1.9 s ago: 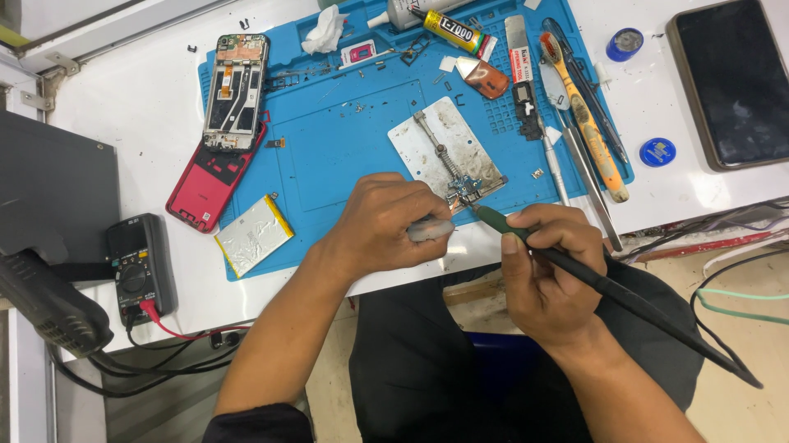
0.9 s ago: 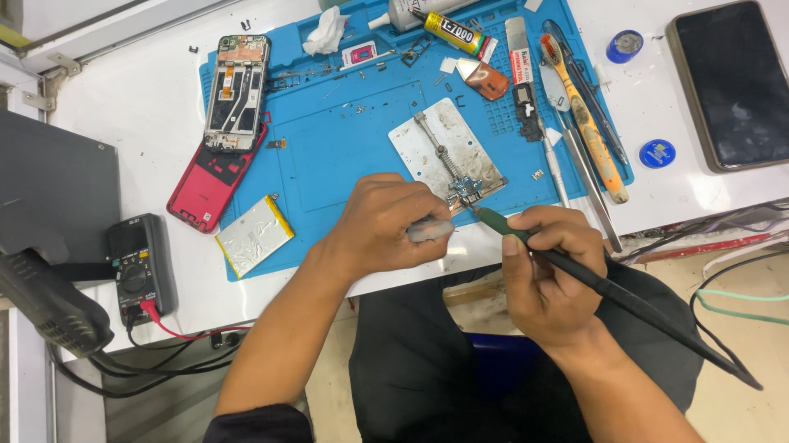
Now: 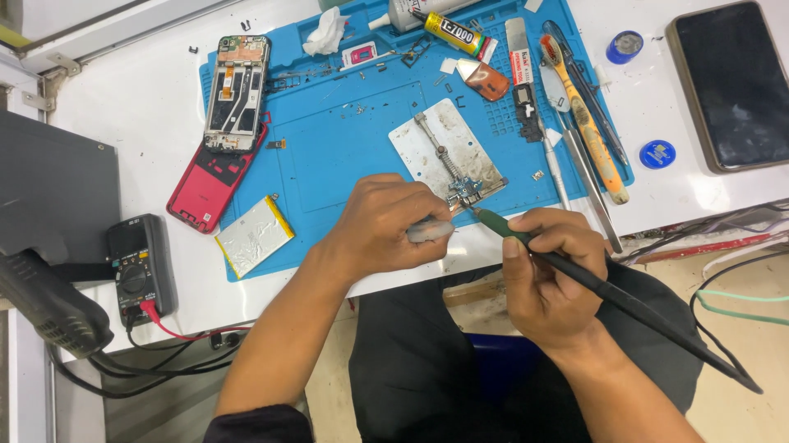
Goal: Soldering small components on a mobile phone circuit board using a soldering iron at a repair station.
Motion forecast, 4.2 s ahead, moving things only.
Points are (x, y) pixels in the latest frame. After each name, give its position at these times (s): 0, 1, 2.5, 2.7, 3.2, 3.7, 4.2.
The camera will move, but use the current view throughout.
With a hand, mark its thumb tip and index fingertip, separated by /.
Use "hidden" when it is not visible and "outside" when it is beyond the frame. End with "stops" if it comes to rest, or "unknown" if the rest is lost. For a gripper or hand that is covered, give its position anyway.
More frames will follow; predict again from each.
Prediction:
left hand: (455, 226)/(448, 221) (455, 220)/(445, 216) (451, 213)/(444, 210) (452, 211)/(443, 208) (454, 214)/(443, 209) (453, 219)/(447, 209) (442, 214)/(448, 208)

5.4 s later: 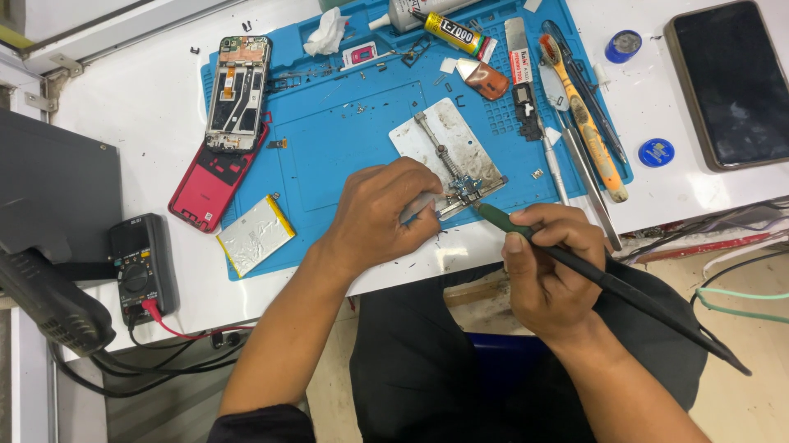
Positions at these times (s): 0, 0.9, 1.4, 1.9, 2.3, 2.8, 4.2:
silver metal tweezers: (422, 206) (422, 208) (427, 220) stops
left hand: (434, 198)/(445, 191) (438, 205)/(440, 201) (442, 217)/(448, 213) stops

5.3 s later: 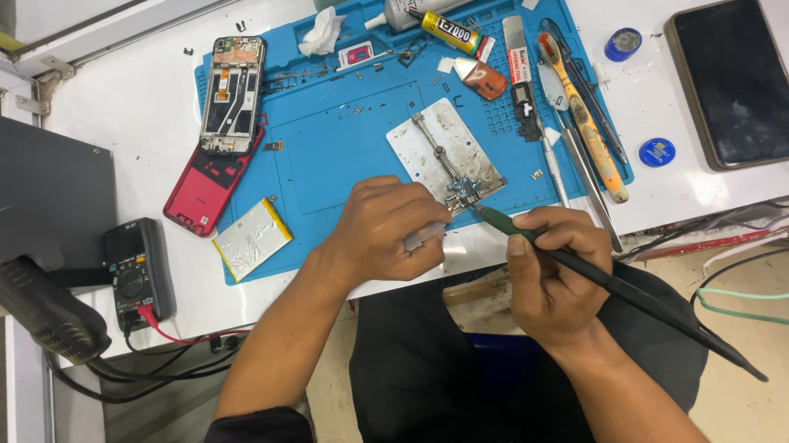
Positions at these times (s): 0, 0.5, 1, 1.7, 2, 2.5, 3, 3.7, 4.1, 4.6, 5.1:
silver metal tweezers: (428, 231) (427, 229) (427, 231) (425, 226) (423, 218) (423, 228) (422, 213) (429, 224) stops
left hand: (443, 227)/(455, 222) (443, 227)/(453, 221) (443, 226)/(453, 222) (441, 222)/(451, 216) (438, 213)/(445, 209) (443, 224)/(449, 220) (436, 210)/(443, 204) (446, 217)/(453, 210) (444, 216)/(452, 211) (448, 217)/(452, 214) (449, 221)/(453, 218)

